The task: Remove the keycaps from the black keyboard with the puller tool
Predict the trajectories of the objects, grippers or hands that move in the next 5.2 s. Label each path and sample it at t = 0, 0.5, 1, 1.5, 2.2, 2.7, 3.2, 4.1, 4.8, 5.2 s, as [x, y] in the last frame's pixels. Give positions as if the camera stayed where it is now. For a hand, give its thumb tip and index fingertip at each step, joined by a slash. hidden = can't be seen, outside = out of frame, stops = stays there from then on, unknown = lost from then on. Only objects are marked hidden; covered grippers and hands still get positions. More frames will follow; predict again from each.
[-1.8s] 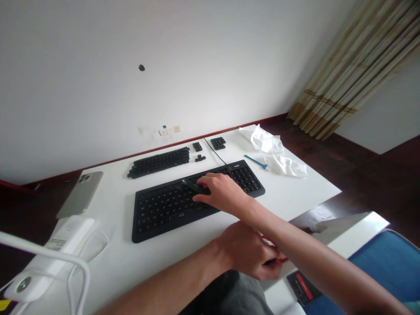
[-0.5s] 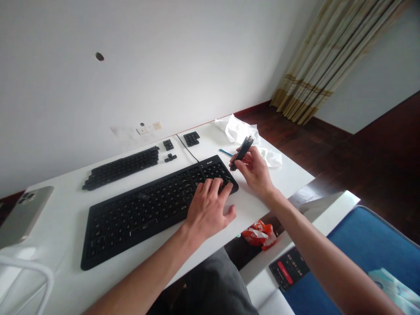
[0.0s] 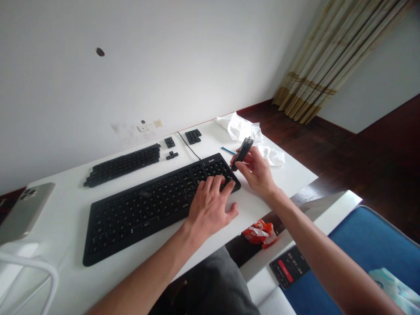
black keycap puller tool: [242, 153] [241, 154] [239, 156] [258, 148] [254, 164] [254, 169] [253, 174] [245, 161] [233, 166] [233, 169]
small black keycap: [146, 194] [146, 194] [146, 194] [146, 194] [146, 194] [146, 194] [146, 194] hidden hidden [144, 186]
left hand: [234, 203]/[235, 183] [234, 202]/[234, 184] [234, 202]/[234, 184] [231, 198]/[228, 178] [230, 197]/[229, 179] [230, 197]/[229, 178] [229, 198]/[229, 179] [223, 203]/[227, 187] [145, 199]/[148, 194] [138, 192]/[140, 188]
right hand: [236, 164]/[238, 154] [237, 166]/[235, 154] [235, 167]/[233, 156] [244, 160]/[249, 150] [237, 175]/[241, 167] [236, 178]/[240, 172] [236, 180]/[239, 176] [242, 165]/[244, 161] [235, 168]/[237, 165] [149, 183]/[151, 179]

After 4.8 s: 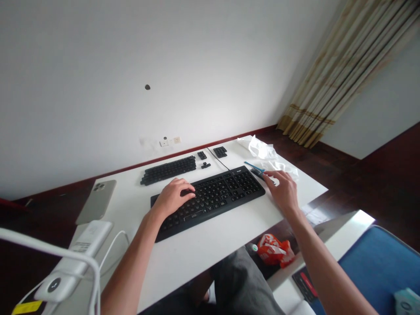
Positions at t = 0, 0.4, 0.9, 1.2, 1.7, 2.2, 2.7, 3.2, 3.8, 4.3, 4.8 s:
black keycap puller tool: [261, 174] [261, 176] [261, 176] [261, 176] [261, 176] [261, 176] [261, 176] [261, 176] [261, 176] [258, 174] [200, 151]
small black keycap: hidden [197, 184] [201, 167] [232, 149] [228, 153] [227, 154] [227, 154] [227, 154] [226, 154] hidden hidden
left hand: [195, 194]/[195, 192] [192, 188]/[194, 185] [186, 181]/[187, 170] [175, 177]/[177, 178] [174, 178]/[175, 182] [175, 178]/[176, 182] [175, 178]/[176, 183] [176, 178]/[176, 183] [175, 178]/[176, 182] [176, 180]/[177, 183] [184, 187]/[185, 189]
right hand: [264, 175]/[263, 174] [204, 181]/[203, 179] [203, 171]/[203, 169] [233, 151]/[234, 151] [230, 156]/[229, 154] [232, 157]/[229, 155] [231, 157]/[229, 155] [232, 156]/[230, 154] [243, 149]/[243, 148] [265, 179]/[264, 175] [199, 152]/[204, 150]

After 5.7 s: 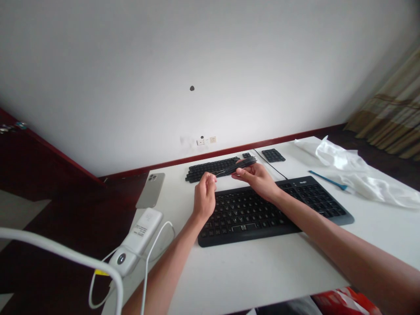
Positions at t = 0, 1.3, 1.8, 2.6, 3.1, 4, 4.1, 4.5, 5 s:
black keycap puller tool: [238, 165] [231, 177] [225, 178] [230, 182] [231, 184] [229, 178] [229, 178] [232, 172] [299, 142]
left hand: [213, 176]/[216, 185] [221, 175]/[215, 187] [224, 178]/[218, 178] [227, 181]/[224, 177] [228, 183]/[225, 181] [225, 183]/[225, 179] [225, 183]/[225, 179] [204, 173]/[210, 178] [194, 171]/[195, 186]
right hand: [236, 170]/[236, 167] [228, 185]/[228, 177] [228, 185]/[225, 193] [231, 179]/[229, 191] [230, 179]/[227, 192] [231, 182]/[230, 172] [231, 181]/[230, 172] [235, 175]/[235, 171] [302, 148]/[301, 142]

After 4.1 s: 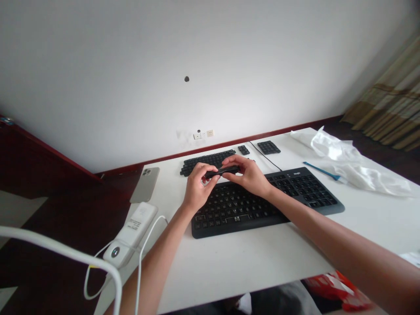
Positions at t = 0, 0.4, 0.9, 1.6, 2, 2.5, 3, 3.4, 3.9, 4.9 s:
black keycap puller tool: [222, 171] [225, 164] [294, 133] [292, 144] [291, 150] stops
long black spacebar keycap: hidden hidden [221, 168] [221, 168] [221, 168] [209, 172] [210, 175] [212, 178] [213, 174] [231, 221]
left hand: [218, 175]/[218, 172] [196, 166]/[203, 171] [187, 165]/[189, 179] [185, 164]/[189, 179] [185, 163]/[190, 178] [187, 164]/[190, 178] [187, 164]/[191, 178] [187, 164]/[191, 178] [187, 164]/[191, 178] [192, 165]/[195, 179]
right hand: [224, 174]/[223, 164] [228, 167]/[229, 164] [297, 139]/[296, 133] [278, 138]/[276, 137] [216, 156]/[214, 158] [215, 167]/[212, 170] [215, 174]/[212, 175] [217, 178]/[214, 179] [223, 172]/[216, 174] [238, 217]/[231, 219]

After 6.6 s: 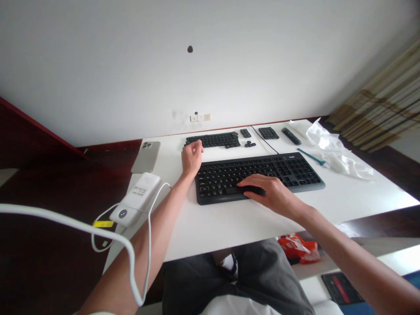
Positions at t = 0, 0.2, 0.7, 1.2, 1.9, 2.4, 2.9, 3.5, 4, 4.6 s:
right hand: [247, 191]/[237, 187] [246, 182]/[238, 177] [219, 155]/[206, 147] [212, 164]/[201, 161] [238, 197]/[233, 189] [238, 199]/[230, 194] stops

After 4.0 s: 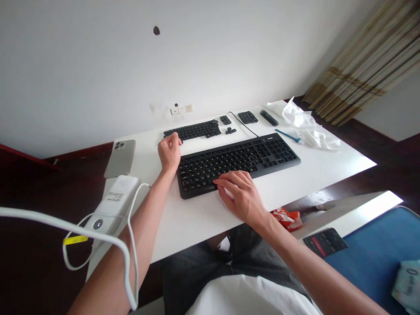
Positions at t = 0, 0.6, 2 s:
left hand: [175, 133]/[179, 147] [174, 133]/[179, 147] [157, 132]/[168, 143]

